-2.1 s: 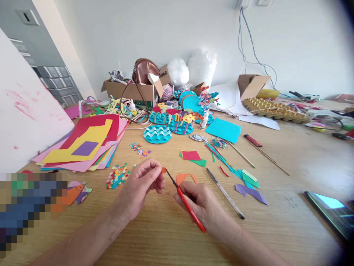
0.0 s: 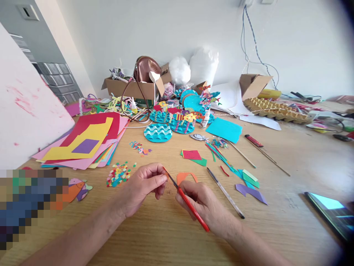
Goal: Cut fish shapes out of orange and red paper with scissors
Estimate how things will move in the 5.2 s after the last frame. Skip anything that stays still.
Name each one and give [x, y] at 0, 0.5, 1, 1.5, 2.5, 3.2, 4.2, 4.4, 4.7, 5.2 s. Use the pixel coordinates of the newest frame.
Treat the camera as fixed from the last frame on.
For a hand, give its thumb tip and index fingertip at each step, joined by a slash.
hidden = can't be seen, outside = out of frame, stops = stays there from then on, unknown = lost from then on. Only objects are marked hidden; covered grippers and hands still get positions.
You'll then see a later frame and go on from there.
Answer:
red-handled scissors: [188, 202] [189, 203] [188, 202] [189, 199] [202, 180] [203, 177] [199, 179] stops
small orange paper scrap: [165, 171] [167, 169] [166, 172] [155, 184] [155, 184] hidden hidden [174, 177] [175, 179] hidden
left hand: [168, 177]/[166, 181] [167, 174]/[164, 179] [165, 172]/[162, 176] [135, 167]/[130, 171] [146, 183]/[152, 181] [159, 177]/[160, 182] [167, 173]/[167, 179] [170, 175]/[171, 179] [172, 179]/[176, 180] [170, 177]/[171, 182]
right hand: [174, 196]/[188, 207] [174, 196]/[189, 206] [174, 195]/[190, 206] [176, 193]/[192, 205] [189, 172]/[196, 185] [190, 171]/[200, 183] [189, 172]/[197, 183] [189, 171]/[196, 184] [189, 171]/[195, 183] [190, 171]/[200, 182]

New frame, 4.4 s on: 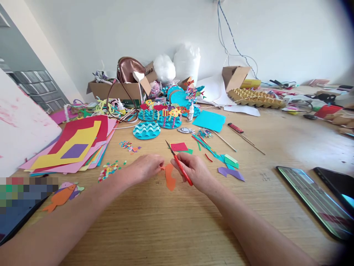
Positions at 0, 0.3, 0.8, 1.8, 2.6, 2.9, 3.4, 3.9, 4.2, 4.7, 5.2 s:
small orange paper scrap: [162, 168] [163, 170] hidden hidden [144, 180] [144, 181] [146, 178] [160, 169] [163, 172] [159, 166] [160, 174]
left hand: [158, 168]/[160, 171] [161, 171]/[164, 172] [159, 169]/[160, 174] [160, 172]/[164, 175] [143, 173]/[144, 178] [142, 181]/[143, 179] [143, 177]/[144, 183] [158, 168]/[158, 174] [162, 171]/[161, 177] [156, 166]/[157, 171] [157, 174]/[157, 179]

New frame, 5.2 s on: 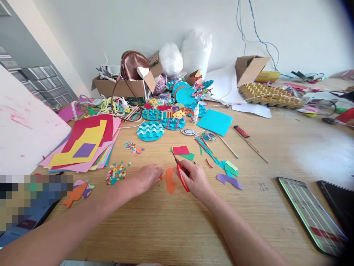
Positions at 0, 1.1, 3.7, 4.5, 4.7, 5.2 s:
red-handled scissors: [181, 174] [177, 217] hidden [147, 225] stops
right hand: [176, 168]/[183, 176] [178, 215]/[184, 216] [210, 177]/[194, 190] [146, 231]/[152, 220] stops

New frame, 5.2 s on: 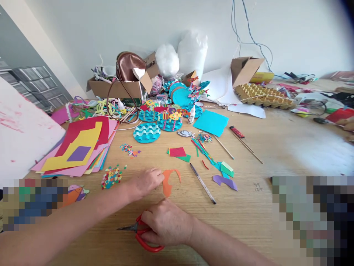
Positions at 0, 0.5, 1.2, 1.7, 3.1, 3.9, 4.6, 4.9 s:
left hand: [158, 181]/[159, 186] [155, 165]/[156, 170] [157, 163]/[156, 165] [155, 163]/[156, 168] [214, 137]/[214, 133] [208, 148]/[208, 143] [175, 173]/[177, 166] [173, 170]/[174, 174]
right hand: [142, 237]/[149, 225] [142, 237]/[149, 225] [142, 238]/[149, 226] [142, 237]/[149, 226] [145, 220]/[140, 211] [138, 239]/[148, 224] [141, 235]/[149, 222] [142, 235]/[149, 223]

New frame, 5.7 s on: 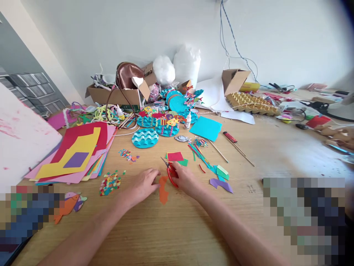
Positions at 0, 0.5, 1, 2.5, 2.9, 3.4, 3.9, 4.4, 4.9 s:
red-handled scissors: [171, 172] [173, 175] [171, 179] [177, 204] [175, 201] [175, 200] [175, 201] [173, 212] [176, 211]
larger orange paper piece: [163, 189] [161, 191] [161, 197] [155, 182] [160, 187] [162, 191] [161, 194] [141, 179] [143, 182]
left hand: [157, 185]/[161, 180] [161, 186]/[163, 181] [161, 182]/[163, 184] [158, 168]/[155, 176] [163, 171]/[159, 180] [166, 174]/[164, 182] [165, 177]/[161, 186] [144, 170]/[143, 172] [147, 173]/[145, 173]
right hand: [174, 177]/[170, 171] [174, 177]/[172, 176] [174, 182]/[172, 180] [170, 196]/[177, 209] [167, 192]/[171, 204] [166, 189]/[170, 203] [167, 191]/[172, 206] [180, 213]/[179, 216] [164, 184]/[161, 182]

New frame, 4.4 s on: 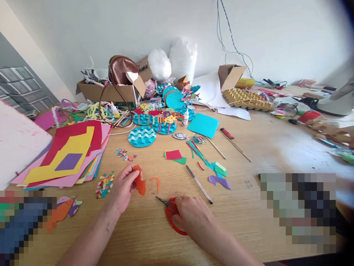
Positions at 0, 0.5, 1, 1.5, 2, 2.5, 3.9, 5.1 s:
red-handled scissors: [173, 212] [176, 211] [176, 211] [176, 211] [173, 213] [179, 202] [173, 168] [168, 202]
larger orange paper piece: [139, 180] [142, 183] [139, 183] [145, 182] [144, 168] [143, 164] [145, 175] [128, 169]
left hand: [142, 171]/[140, 173] [145, 173]/[143, 173] [141, 174]/[140, 173] [149, 171]/[146, 175] [144, 164]/[143, 164] [141, 164]/[138, 165] [159, 179]/[158, 178] [147, 168]/[149, 171]
right hand: [180, 213]/[179, 215] [163, 184]/[160, 182] [165, 172]/[166, 167] [196, 142]/[197, 141] [181, 209]/[177, 209] [171, 205]/[172, 202] [160, 173]/[167, 166] [159, 193]/[162, 205]

